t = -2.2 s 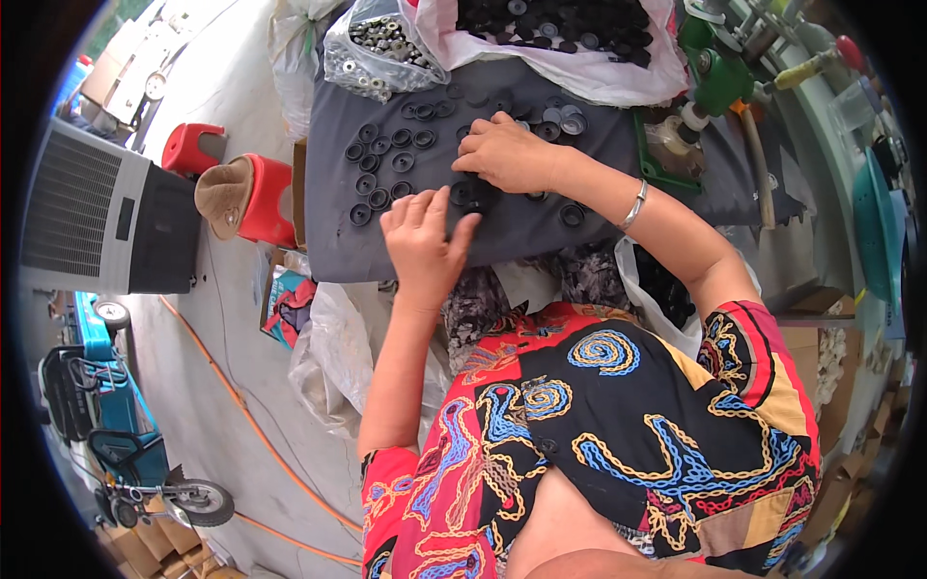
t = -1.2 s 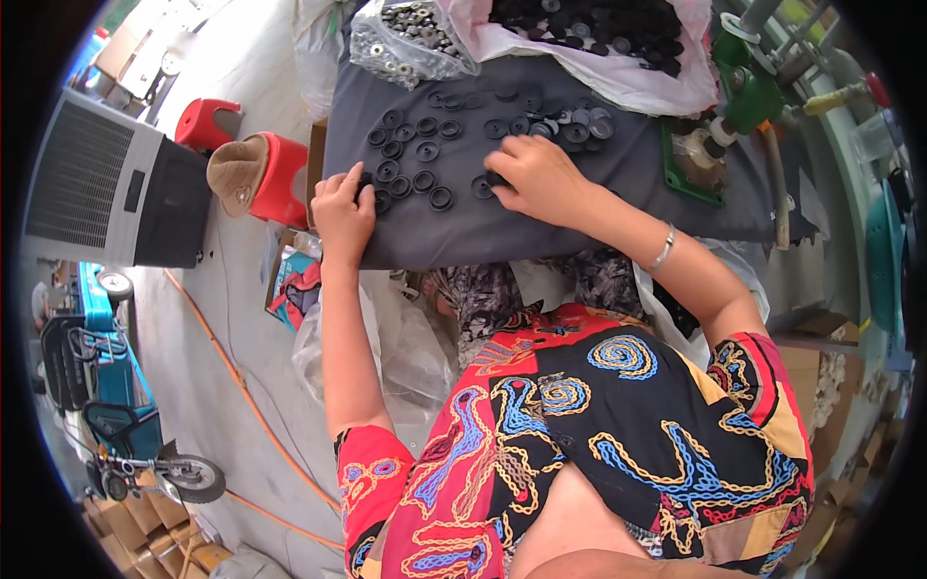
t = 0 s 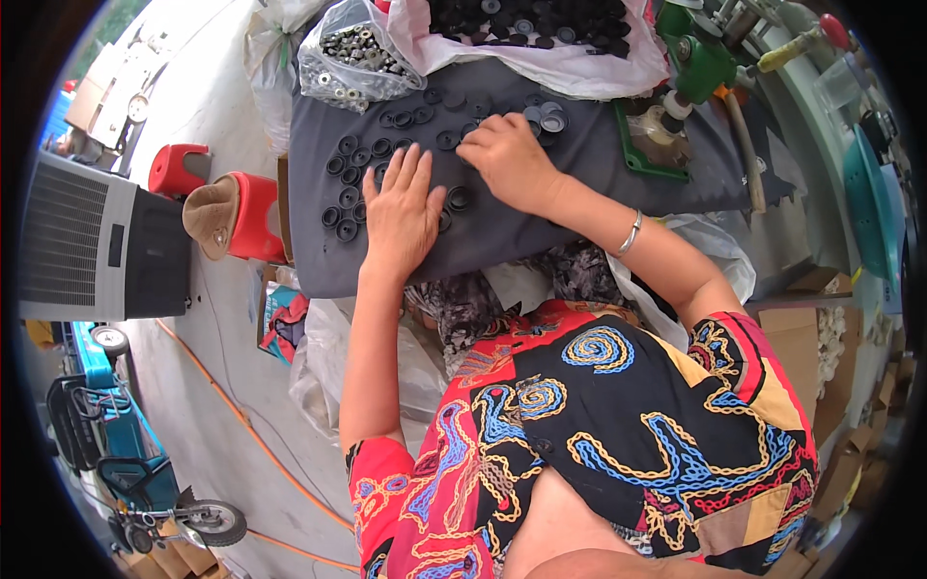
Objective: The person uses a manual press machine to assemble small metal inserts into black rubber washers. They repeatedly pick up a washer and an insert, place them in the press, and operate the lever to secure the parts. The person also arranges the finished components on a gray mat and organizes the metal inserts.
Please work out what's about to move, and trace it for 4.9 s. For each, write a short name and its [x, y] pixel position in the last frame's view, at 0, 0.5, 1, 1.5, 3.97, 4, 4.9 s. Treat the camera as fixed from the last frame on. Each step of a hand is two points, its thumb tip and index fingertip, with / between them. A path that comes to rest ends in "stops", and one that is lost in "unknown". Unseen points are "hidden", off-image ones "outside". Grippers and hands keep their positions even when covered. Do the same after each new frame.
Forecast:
left hand: [443, 190]/[426, 152] [420, 173]/[419, 151] [441, 196]/[440, 168] [455, 170]/[454, 152] [490, 143]/[487, 131] [490, 142]/[486, 133] [466, 177]/[479, 172]
right hand: [476, 163]/[469, 157] [454, 194]/[441, 180] [488, 206]/[472, 188] [524, 187]/[515, 172] [565, 218]/[552, 188] [567, 219]/[551, 189] [568, 162]/[564, 141]

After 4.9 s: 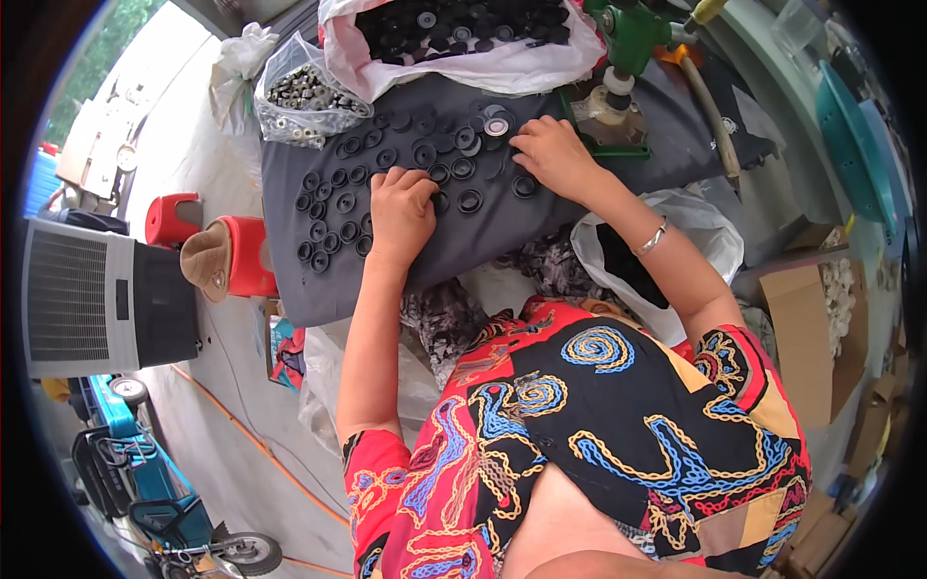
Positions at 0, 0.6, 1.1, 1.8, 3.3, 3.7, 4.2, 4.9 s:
left hand: [421, 195]/[433, 188] [425, 172]/[425, 150] [400, 150]/[390, 133] [387, 162]/[387, 147] [310, 164]/[301, 151] [307, 166]/[299, 153] [328, 180]/[311, 159] [296, 243]/[286, 235]
right hand: [522, 160]/[514, 140] [497, 188]/[491, 177] [490, 169]/[491, 169] [427, 129]/[423, 129] [381, 142]/[375, 127] [371, 159]/[371, 156] [377, 141]/[374, 142] [420, 112]/[412, 110]

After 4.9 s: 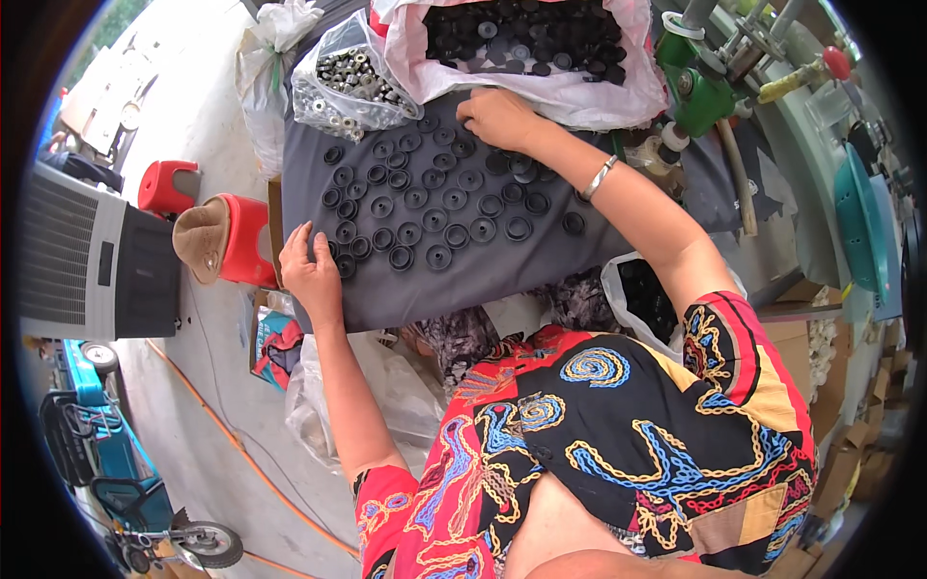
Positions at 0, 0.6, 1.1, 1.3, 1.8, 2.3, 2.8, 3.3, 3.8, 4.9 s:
black rubber washer: hidden hidden hidden [451, 132] [470, 125] stops
right hand: [470, 125]/[460, 122] [467, 121]/[464, 112] [442, 159]/[426, 150] [463, 142]/[449, 130] [503, 174]/[495, 161] [482, 151]/[480, 145] [505, 150]/[496, 138] [497, 138]/[493, 134] [507, 166]/[502, 147] [529, 161]/[511, 144]

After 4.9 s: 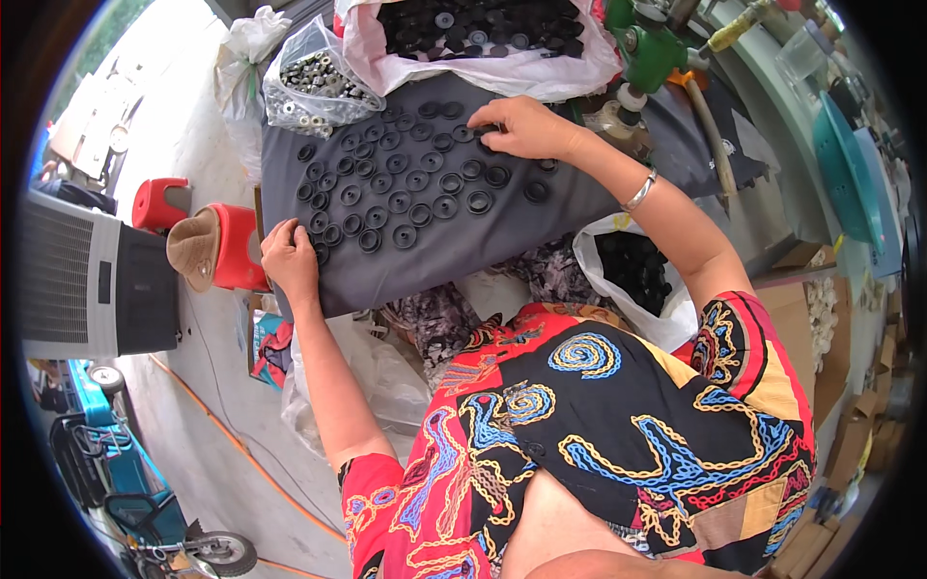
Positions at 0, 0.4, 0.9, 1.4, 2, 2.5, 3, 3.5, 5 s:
left hand: [298, 228]/[294, 221] [286, 230]/[278, 218] [500, 193]/[481, 152] [491, 162]/[482, 141] [487, 136]/[480, 136] [462, 136]/[453, 142] [402, 166]/[401, 167] [281, 243]/[278, 242] [290, 242]/[289, 239]
right hand: [489, 139]/[471, 125] [553, 145]/[545, 137] [531, 151]/[530, 139] [527, 129]/[522, 122] [524, 134]/[524, 128] [520, 148]/[524, 136] [496, 133]/[492, 122] [464, 98]/[462, 95] [517, 80]/[501, 69]

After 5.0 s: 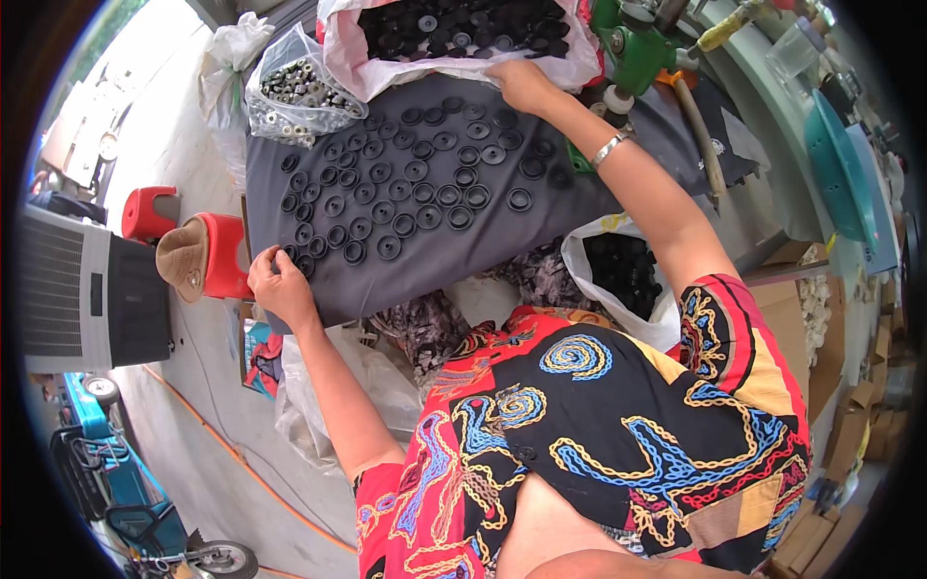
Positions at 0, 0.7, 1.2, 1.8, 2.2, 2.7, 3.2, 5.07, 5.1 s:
handful of metal inserts: hidden hidden hidden hidden hidden hidden [314, 78] [340, 136] [331, 166]
left hand: [278, 253]/[276, 249] [279, 249]/[277, 246] [276, 250]/[275, 245] [281, 254]/[278, 248] [287, 260]/[278, 250] [301, 263]/[295, 255] [305, 259]/[298, 254] [280, 255]/[271, 243] [278, 258]/[273, 241]
right hand: [501, 84]/[486, 72] [498, 111]/[497, 108] [544, 141]/[541, 135] [532, 188]/[541, 174] [489, 104]/[495, 99] [307, 89]/[302, 87] [302, 94]/[305, 77] [320, 121]/[326, 123] [315, 153]/[322, 155]

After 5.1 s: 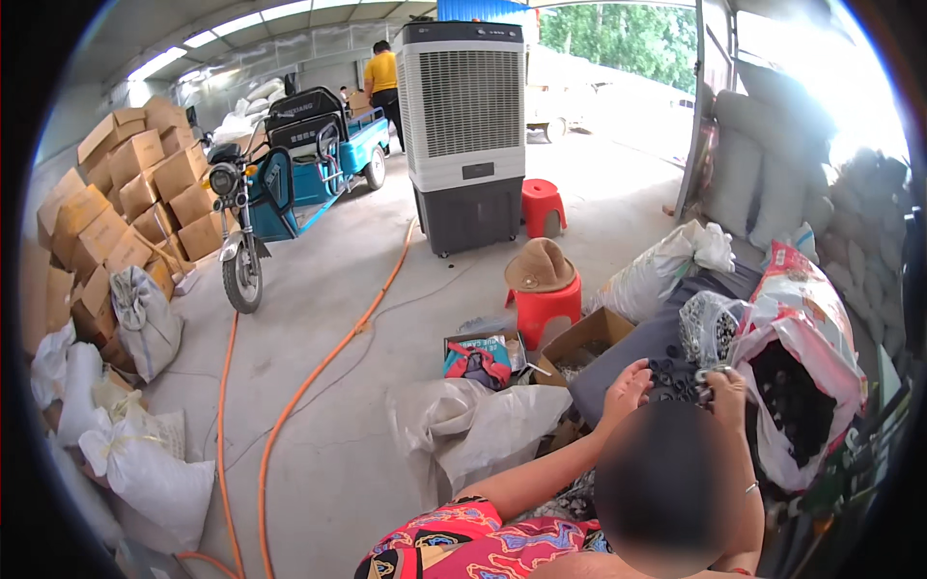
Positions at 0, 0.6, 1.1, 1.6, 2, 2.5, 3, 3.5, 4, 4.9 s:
handful of metal inserts: [704, 388] [630, 431] [632, 440] [634, 442] [634, 431] [626, 435] [618, 439] [607, 443] [587, 444] [586, 446]
left hand: [638, 376]/[638, 366] [634, 406]/[644, 410] [632, 409]/[629, 418] [634, 410]/[638, 417] [631, 408]/[638, 413] [615, 418]/[630, 418] [616, 416]/[630, 419] [606, 424]/[616, 429] [590, 417]/[598, 421] [589, 414]/[603, 421]
right hand: [708, 374]/[709, 379] [625, 436]/[634, 432] [625, 437]/[639, 434] [634, 439]/[644, 437] [631, 428]/[637, 426] [612, 424]/[621, 415] [620, 461]/[624, 448] [612, 467]/[618, 464] [629, 399]/[632, 396] [603, 436]/[609, 423]

